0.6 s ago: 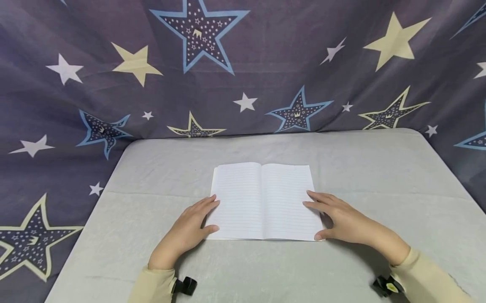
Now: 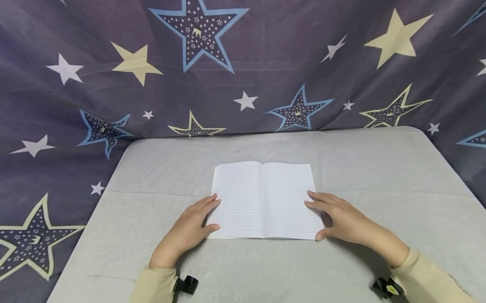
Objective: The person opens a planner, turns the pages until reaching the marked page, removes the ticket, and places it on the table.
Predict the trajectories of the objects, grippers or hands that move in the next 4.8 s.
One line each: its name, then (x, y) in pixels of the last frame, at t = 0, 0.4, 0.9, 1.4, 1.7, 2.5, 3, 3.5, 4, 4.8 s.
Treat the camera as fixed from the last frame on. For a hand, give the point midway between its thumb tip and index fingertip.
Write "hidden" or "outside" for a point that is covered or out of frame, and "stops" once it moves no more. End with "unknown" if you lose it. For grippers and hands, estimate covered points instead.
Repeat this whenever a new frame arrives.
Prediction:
right hand: (305, 219) (300, 210) (276, 199) (242, 227) (245, 236) (294, 221) (304, 217) (299, 195) (264, 210) (252, 234)

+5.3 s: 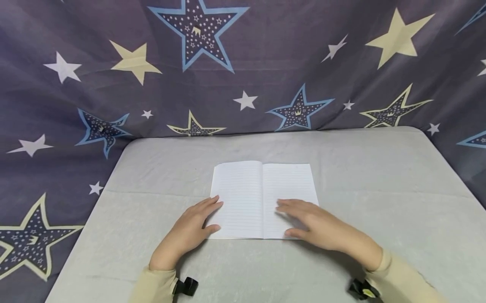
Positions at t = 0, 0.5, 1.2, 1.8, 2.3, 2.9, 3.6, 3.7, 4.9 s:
right hand: (275, 221) (307, 220) (304, 212) (303, 216) (302, 217) (301, 216) (292, 195) (283, 196) (268, 200)

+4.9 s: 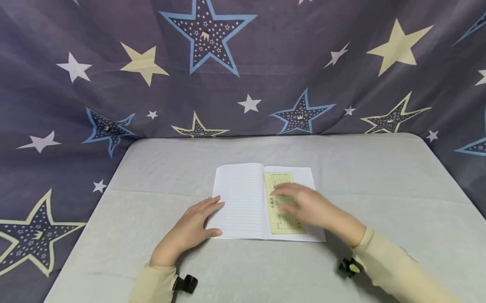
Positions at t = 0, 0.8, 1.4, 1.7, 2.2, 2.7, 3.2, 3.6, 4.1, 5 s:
yellow paper ticket: (283, 203) (283, 203) (310, 188) (339, 179) (344, 176) stops
left hand: (218, 216) (218, 217) (217, 216) (217, 216) (217, 217) (217, 216) (216, 214) (219, 214) (211, 198) (214, 185)
right hand: (270, 201) (280, 180) (307, 165) (334, 157) (338, 155) (340, 152) (321, 188) (310, 215) stops

